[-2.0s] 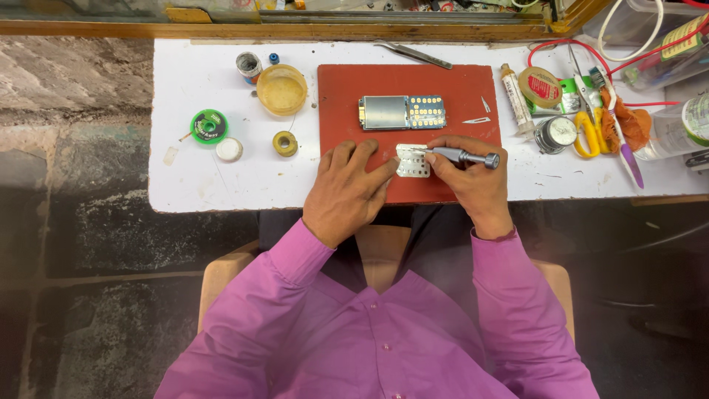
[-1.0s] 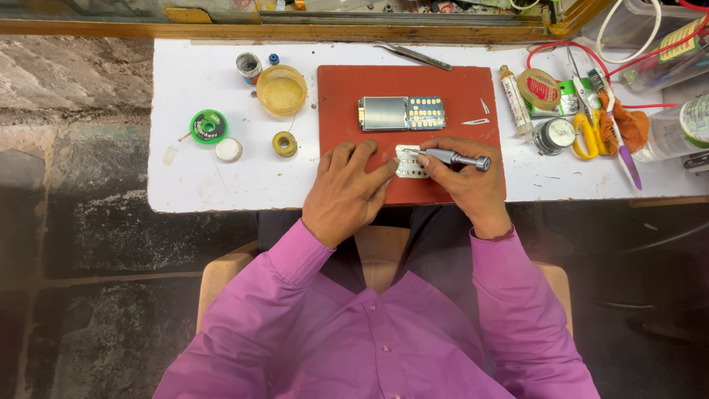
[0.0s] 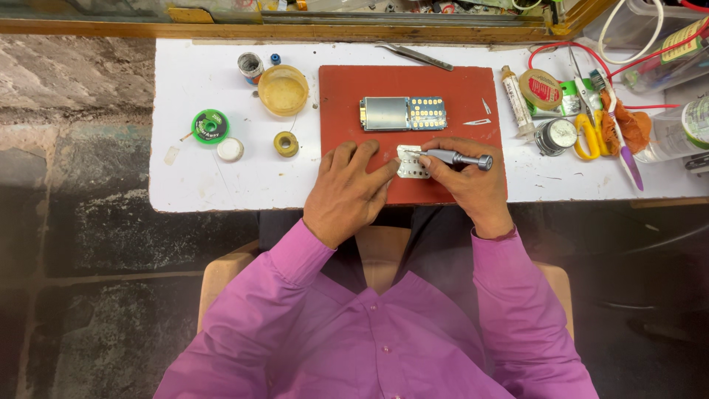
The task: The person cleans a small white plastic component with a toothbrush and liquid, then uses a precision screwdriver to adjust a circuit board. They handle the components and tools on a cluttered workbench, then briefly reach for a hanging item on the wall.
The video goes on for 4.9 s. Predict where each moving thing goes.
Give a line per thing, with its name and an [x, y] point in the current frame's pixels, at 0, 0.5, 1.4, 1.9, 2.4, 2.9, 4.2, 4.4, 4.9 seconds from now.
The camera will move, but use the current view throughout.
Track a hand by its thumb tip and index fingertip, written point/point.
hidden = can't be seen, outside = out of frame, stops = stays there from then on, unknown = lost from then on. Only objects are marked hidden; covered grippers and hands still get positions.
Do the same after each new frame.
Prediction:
silver precision screwdriver: [456, 158] [456, 158] [456, 164] [458, 172] [457, 172] [457, 166] [451, 153] [475, 146] [469, 128]
right hand: [423, 160]/[426, 148] [422, 161]/[426, 148] [425, 167]/[426, 157] [425, 179]/[428, 169] [424, 176]/[425, 166] [422, 171]/[424, 161] [421, 155]/[422, 147] [443, 144]/[444, 134] [441, 130]/[444, 118]

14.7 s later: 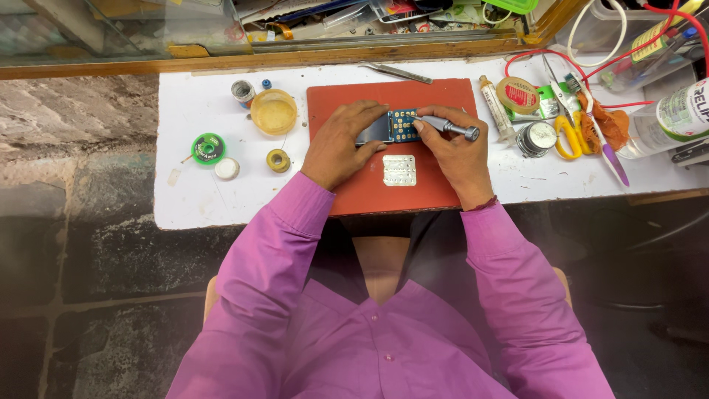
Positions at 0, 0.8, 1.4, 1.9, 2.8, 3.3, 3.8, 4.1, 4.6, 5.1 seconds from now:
silver precision screwdriver: [446, 125] [448, 124] [446, 130] [446, 131] [445, 130] [447, 135] [446, 134] [447, 134] stops
right hand: [417, 124]/[420, 112] [419, 123]/[420, 111] [416, 131]/[417, 119] [416, 132]/[416, 122] [417, 132]/[417, 122] [417, 136]/[418, 126] [416, 137]/[418, 126] [416, 136]/[419, 126] [421, 143]/[423, 132] [420, 142]/[421, 131]

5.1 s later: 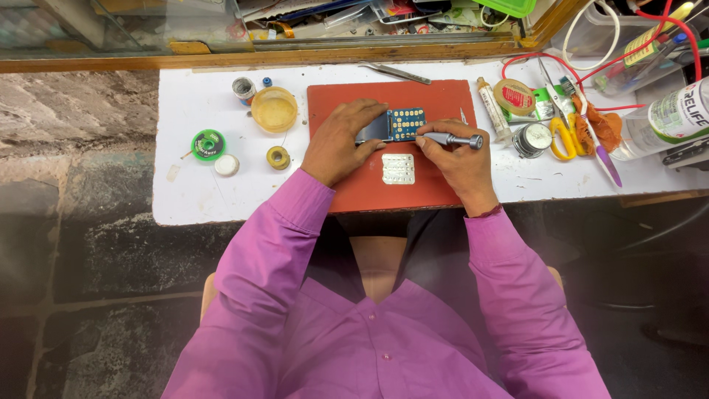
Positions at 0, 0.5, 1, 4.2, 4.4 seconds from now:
silver precision screwdriver: [448, 139] [448, 138] [446, 139] [481, 118] [481, 118]
right hand: [419, 142]/[420, 131] [418, 141]/[419, 130] [420, 142]/[420, 133] [613, 130]/[649, 64] [467, 155]/[481, 108]

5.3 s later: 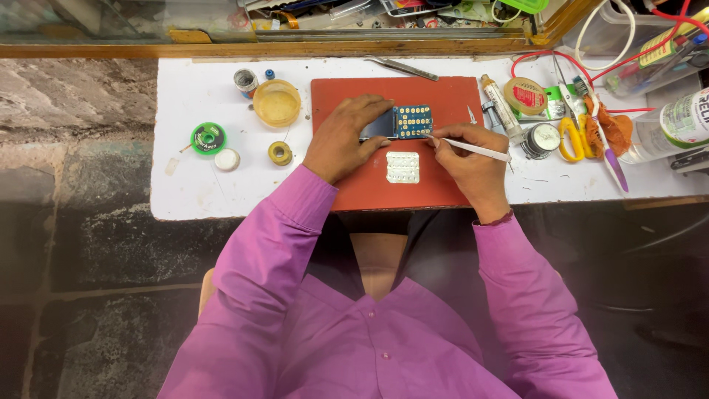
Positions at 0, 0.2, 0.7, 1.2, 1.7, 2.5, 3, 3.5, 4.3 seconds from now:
straight metal tweezers: [468, 146] [469, 147] [469, 147] [470, 145] [470, 144] [468, 139] [467, 138] [466, 138] [467, 131]
right hand: [435, 138]/[437, 131] [436, 139]/[436, 132] [438, 140]/[435, 132] [437, 139]/[435, 131] [438, 138]/[434, 131] [435, 130]/[434, 123] [436, 130]/[434, 122] [435, 130]/[434, 123] [437, 121]/[435, 114]

